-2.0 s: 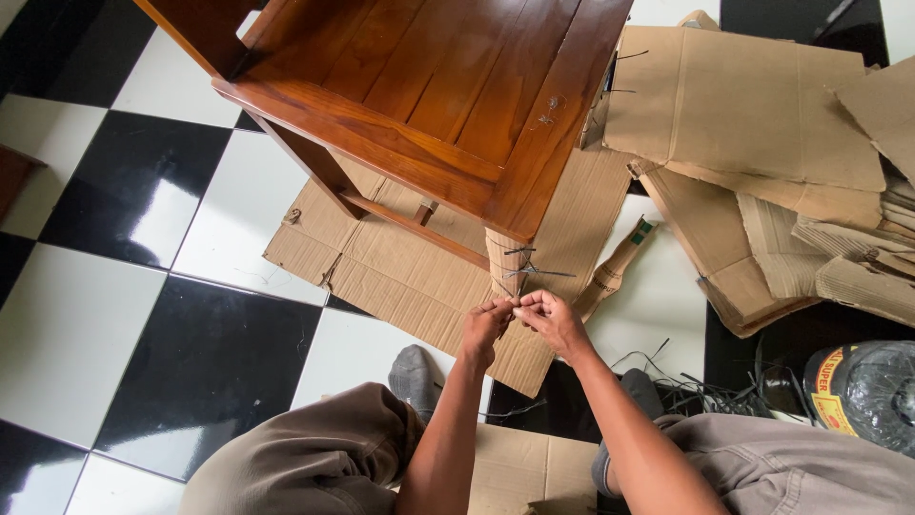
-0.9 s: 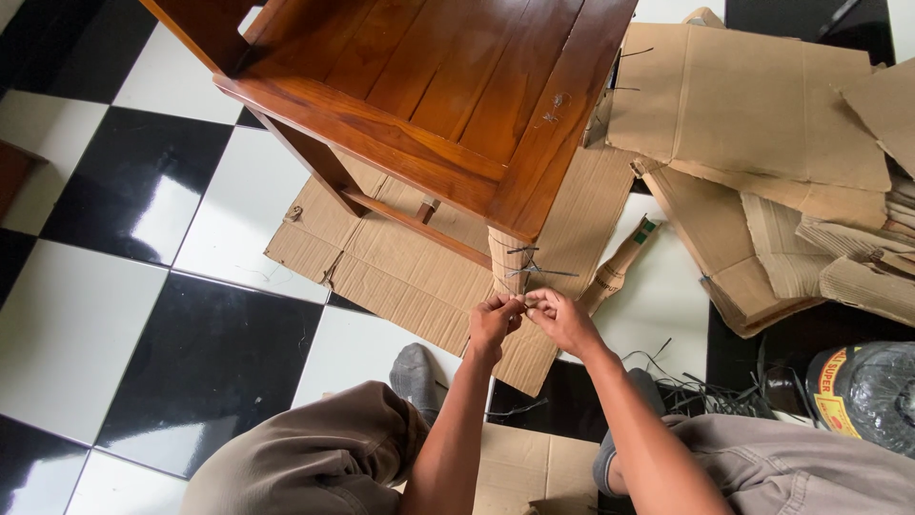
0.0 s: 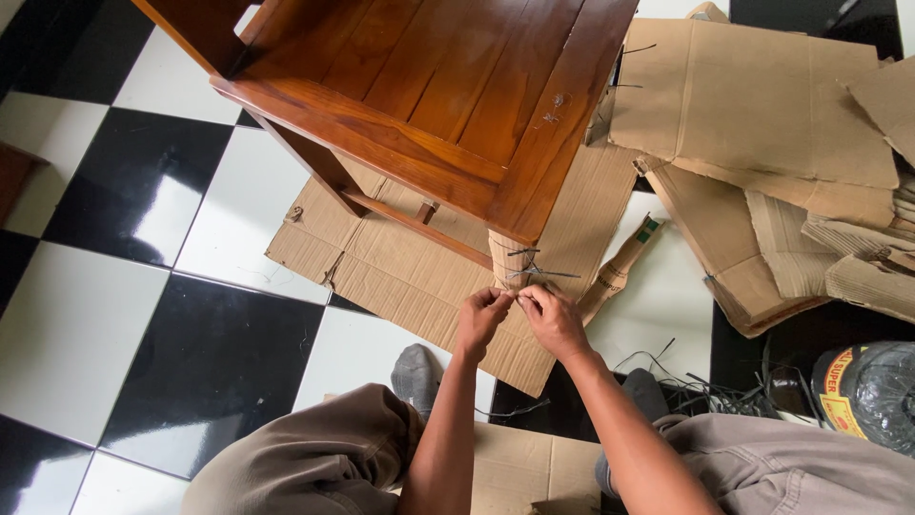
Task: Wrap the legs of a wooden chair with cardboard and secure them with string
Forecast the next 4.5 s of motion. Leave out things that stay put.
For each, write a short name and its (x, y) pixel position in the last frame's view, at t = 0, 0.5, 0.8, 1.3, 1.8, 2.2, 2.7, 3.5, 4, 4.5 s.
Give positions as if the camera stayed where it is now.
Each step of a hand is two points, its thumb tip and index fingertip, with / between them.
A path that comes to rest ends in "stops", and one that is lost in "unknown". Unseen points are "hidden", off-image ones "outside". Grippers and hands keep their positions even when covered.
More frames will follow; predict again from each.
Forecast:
left hand: (512, 293)/(510, 301) (504, 289)/(510, 292) (514, 296)/(517, 288) (507, 297)/(504, 292) (502, 293)/(499, 294) (502, 298)/(502, 300) (514, 308)/(509, 308) (528, 307)/(524, 307) (513, 306)/(513, 298) (513, 301)/(509, 301)
right hand: (523, 300)/(520, 298) (522, 296)/(523, 300) (520, 297)/(519, 298) (531, 293)/(532, 290) (537, 284)/(542, 284) (544, 280)/(549, 282) (540, 294)/(546, 295) (523, 295)/(523, 295) (521, 293)/(524, 296) (527, 296)/(515, 293)

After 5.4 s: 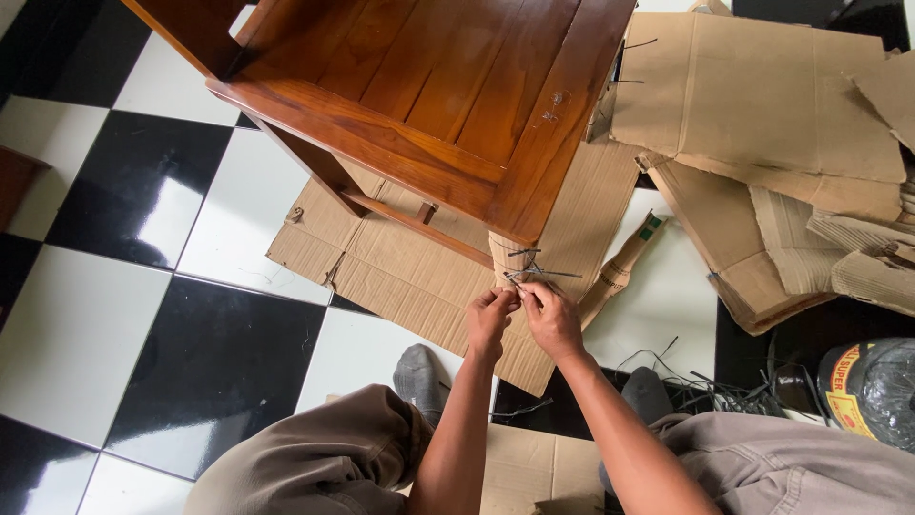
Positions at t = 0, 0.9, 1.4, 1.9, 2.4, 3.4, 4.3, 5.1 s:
black plastic string: (513, 285) (512, 287) (511, 289) (511, 287) (512, 288) (520, 290) (545, 287) (545, 287)
left hand: (513, 294)/(514, 294) (513, 292)/(514, 298) (511, 293)/(510, 291) (513, 297)/(512, 291) (510, 294)/(510, 293) (502, 285)/(505, 285) (556, 323)/(552, 324) (570, 337)/(566, 335)
right hand: (525, 295)/(521, 294) (525, 298)/(515, 298) (523, 297)/(520, 293) (521, 296)/(519, 292) (525, 296)/(521, 295) (537, 314)/(543, 316) (599, 319)/(602, 322) (642, 358)/(658, 349)

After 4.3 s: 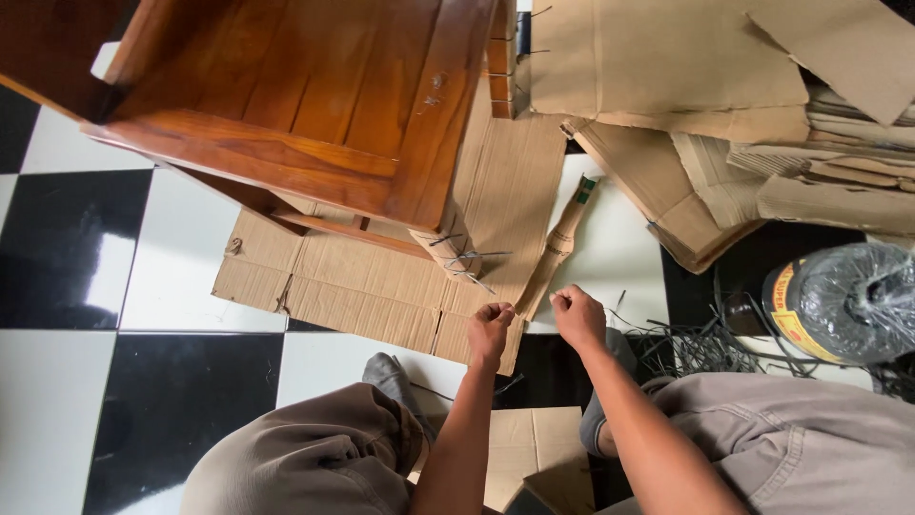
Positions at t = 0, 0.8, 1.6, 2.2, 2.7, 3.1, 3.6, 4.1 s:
black plastic string: (615, 313) (615, 313) (613, 310) (621, 324) (614, 323) (598, 311) (534, 321) (508, 310)
left hand: (514, 310)/(511, 311) (531, 320)/(528, 319) (542, 323)/(540, 323) (548, 335)/(546, 333) (533, 342)/(531, 342) (532, 335)/(531, 339) (530, 308)/(527, 311) (476, 291)/(479, 298)
right hand: (554, 297)/(558, 300) (603, 327)/(618, 315) (628, 318)/(624, 312) (621, 340)/(615, 334) (616, 335)/(619, 338) (598, 297)/(594, 295) (540, 319)/(543, 325) (529, 324)/(530, 310)

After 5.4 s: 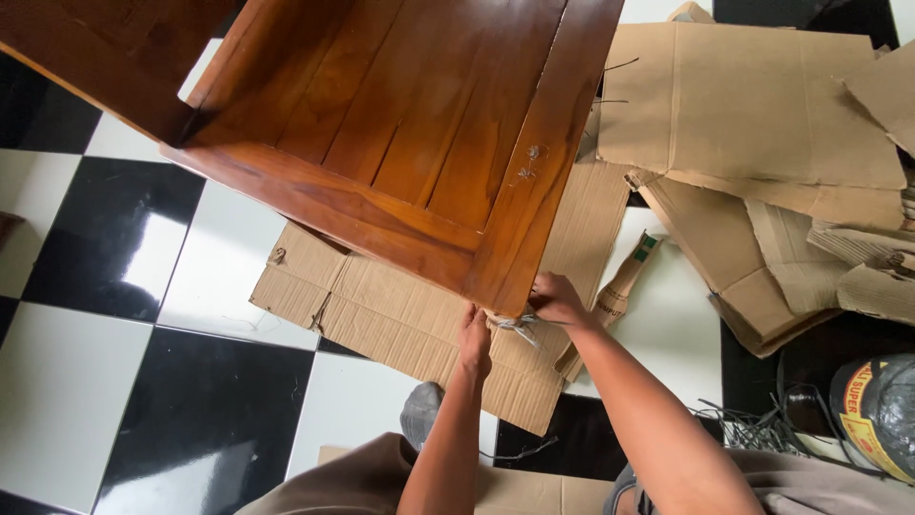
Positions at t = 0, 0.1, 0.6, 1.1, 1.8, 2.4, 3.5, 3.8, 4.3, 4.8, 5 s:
black plastic string: (503, 319) (502, 322) (499, 321) (507, 319) (518, 337) stops
left hand: (487, 298)/(478, 287) (489, 304)/(487, 296) (483, 314)/(480, 311) (495, 328)/(494, 325) (513, 325)/(510, 329) (520, 329)/(516, 330) (519, 345)/(518, 336) (510, 335)/(510, 336) (512, 327)/(512, 332) (515, 329)/(515, 331) (517, 336)/(516, 337)
right hand: (518, 292)/(525, 293) (518, 292)/(518, 291) (523, 301)/(542, 309) (529, 318)/(530, 315) (525, 340)/(523, 341) (523, 355)/(520, 355) (521, 334)/(522, 337) (525, 338)/(525, 340) (527, 344)/(527, 344) (527, 341)/(523, 337) (526, 337)/(522, 336)

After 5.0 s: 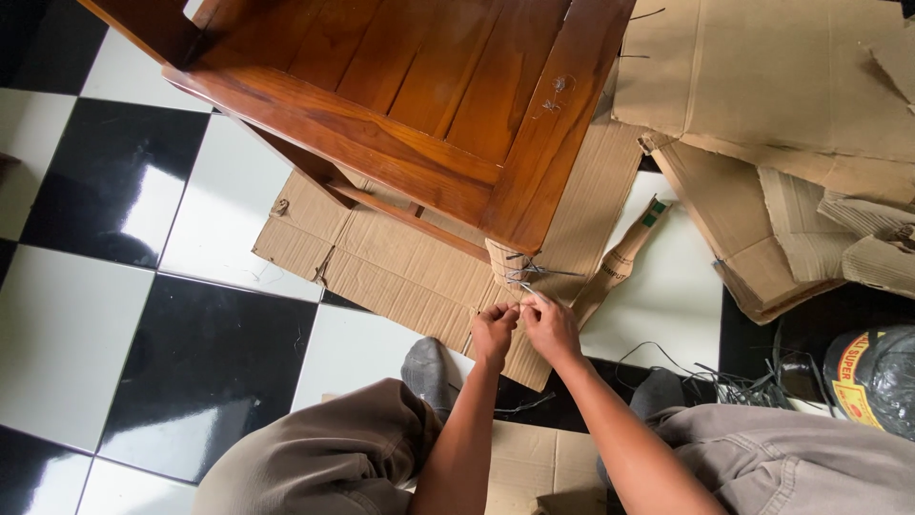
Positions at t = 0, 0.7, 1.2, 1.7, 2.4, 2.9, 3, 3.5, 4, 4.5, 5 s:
left hand: (518, 309)/(517, 310) (509, 309)/(511, 311) (508, 305)/(510, 296) (509, 311)/(510, 296) (518, 313)/(513, 305) (509, 312)/(507, 311) (511, 310)/(510, 306) (515, 305)/(516, 303) (506, 305)/(505, 306) (490, 299)/(490, 297) (488, 298)/(490, 297)

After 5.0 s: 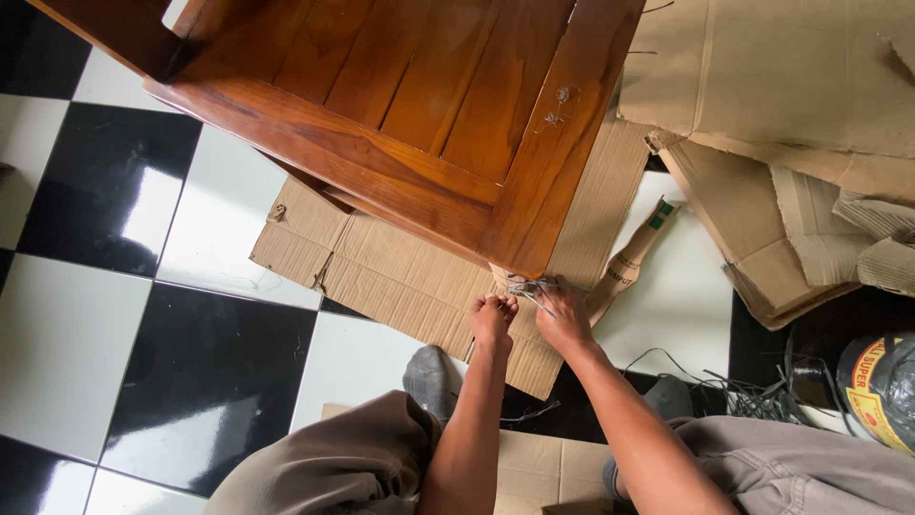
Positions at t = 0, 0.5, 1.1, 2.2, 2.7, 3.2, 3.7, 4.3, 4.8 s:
left hand: (491, 296)/(492, 295) (502, 299)/(501, 300) (524, 307)/(523, 306) (527, 319)/(514, 309) (520, 308)/(519, 309) stops
right hand: (536, 293)/(535, 291) (536, 303)/(538, 307) (526, 317)/(521, 316) (530, 301)/(526, 299) (529, 303)/(524, 304) stops

